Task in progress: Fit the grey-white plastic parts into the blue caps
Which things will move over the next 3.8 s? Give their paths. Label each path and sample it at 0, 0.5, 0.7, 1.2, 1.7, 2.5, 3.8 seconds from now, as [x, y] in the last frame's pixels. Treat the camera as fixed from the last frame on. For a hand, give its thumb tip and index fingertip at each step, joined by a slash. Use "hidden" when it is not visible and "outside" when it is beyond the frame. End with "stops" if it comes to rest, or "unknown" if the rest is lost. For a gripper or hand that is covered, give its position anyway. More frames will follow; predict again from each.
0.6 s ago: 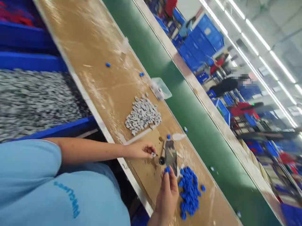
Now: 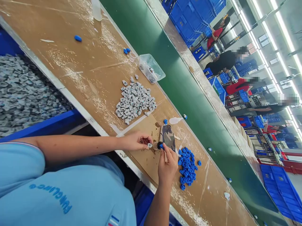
blue plastic cap: [161, 146] [164, 146] [166, 147] [160, 149] [152, 150] [149, 151] [177, 101]
left hand: [149, 149]/[152, 145] [150, 146]/[154, 145] [151, 147]/[152, 144] [150, 150]/[151, 145] [150, 154]/[152, 148] [150, 154]/[151, 148] [176, 102]/[176, 101]
right hand: [164, 150]/[163, 144] [165, 149]/[166, 144] [167, 150]/[168, 145] [161, 153]/[162, 148] [153, 155]/[153, 149] [149, 156]/[150, 150] [170, 120]/[172, 120]

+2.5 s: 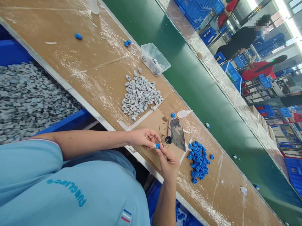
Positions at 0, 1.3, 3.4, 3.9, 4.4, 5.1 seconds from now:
blue plastic cap: [158, 146] [185, 92] [207, 106] stops
grey-white plastic part: [156, 146] hidden [207, 104] stops
small white glue bottle: [184, 114] [184, 112] [184, 143] [183, 144] [194, 124] [193, 122]
left hand: [158, 149]/[159, 143] [184, 94]/[183, 93] unknown
right hand: [158, 150]/[158, 145] [178, 114]/[180, 113] [190, 149]/[183, 140] [188, 146]/[185, 141] [192, 120]/[192, 121] [212, 146]/[212, 145]

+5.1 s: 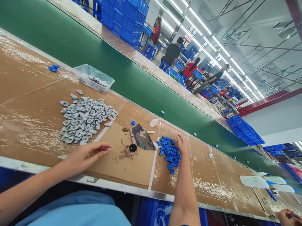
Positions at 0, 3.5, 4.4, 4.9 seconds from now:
blue plastic cap: hidden hidden [172, 172] [139, 157]
left hand: [106, 152]/[110, 149] [122, 182]/[119, 181] [87, 146]/[92, 145] [121, 155]/[123, 149]

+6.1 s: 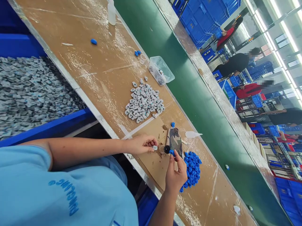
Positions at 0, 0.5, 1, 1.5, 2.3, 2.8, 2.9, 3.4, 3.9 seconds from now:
blue plastic cap: [172, 152] [173, 152] [172, 156] [158, 155] [158, 156] [157, 158] [156, 159] [159, 158] [160, 160]
grey-white plastic part: [155, 148] [157, 150] [157, 152] [155, 154] hidden hidden hidden [154, 157] [155, 158]
left hand: [154, 152]/[157, 147] [159, 154]/[159, 150] [157, 157]/[158, 151] [156, 158]/[158, 152] [156, 161]/[157, 152] [155, 164]/[157, 157] [155, 164]/[156, 157] [157, 159]/[154, 157] [156, 161]/[148, 162]
right hand: [172, 156]/[174, 151] [173, 156]/[175, 152] [171, 160]/[173, 155] [159, 160]/[159, 153] [155, 161]/[155, 156] [156, 164]/[155, 159] [155, 163]/[154, 158] [154, 162]/[155, 157] [153, 162]/[152, 159]

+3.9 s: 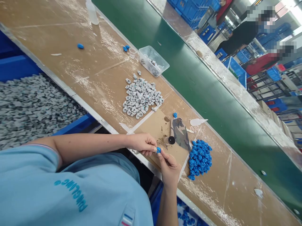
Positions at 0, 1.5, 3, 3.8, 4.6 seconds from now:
blue plastic cap: [159, 150] [181, 114] [196, 96] stops
grey-white plastic part: [156, 149] [177, 111] [194, 95] stops
grey-white plastic part: hidden hidden hidden [154, 137] [159, 142]
left hand: [160, 153]/[153, 155] [174, 112]/[174, 113] [148, 113]/[150, 113] [158, 142]/[158, 138] [160, 146]/[161, 140]
right hand: [159, 154]/[158, 151] [180, 162]/[183, 157] unknown

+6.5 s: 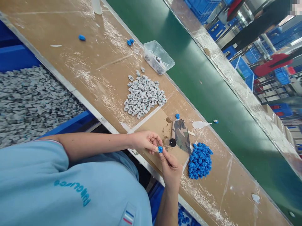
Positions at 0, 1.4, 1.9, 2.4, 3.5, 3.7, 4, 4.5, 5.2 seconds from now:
blue plastic cap: [160, 149] [202, 102] [203, 99] [204, 108] stops
grey-white plastic part: [158, 149] [201, 100] [202, 97] [203, 106] stops
blue plastic cap: hidden hidden hidden [190, 172] [176, 145] [176, 147] [166, 146] [163, 149] [161, 150]
grey-white plastic part: hidden hidden hidden hidden [159, 140] [162, 145] [161, 146] [160, 148] [159, 150]
left hand: [161, 153]/[161, 146] [188, 101]/[188, 101] [191, 96]/[189, 95] [159, 103]/[159, 105] [160, 143]/[162, 140] [162, 149]/[162, 142] [162, 151]/[162, 145] stops
right hand: [160, 155]/[160, 148] [189, 176]/[191, 175] unknown

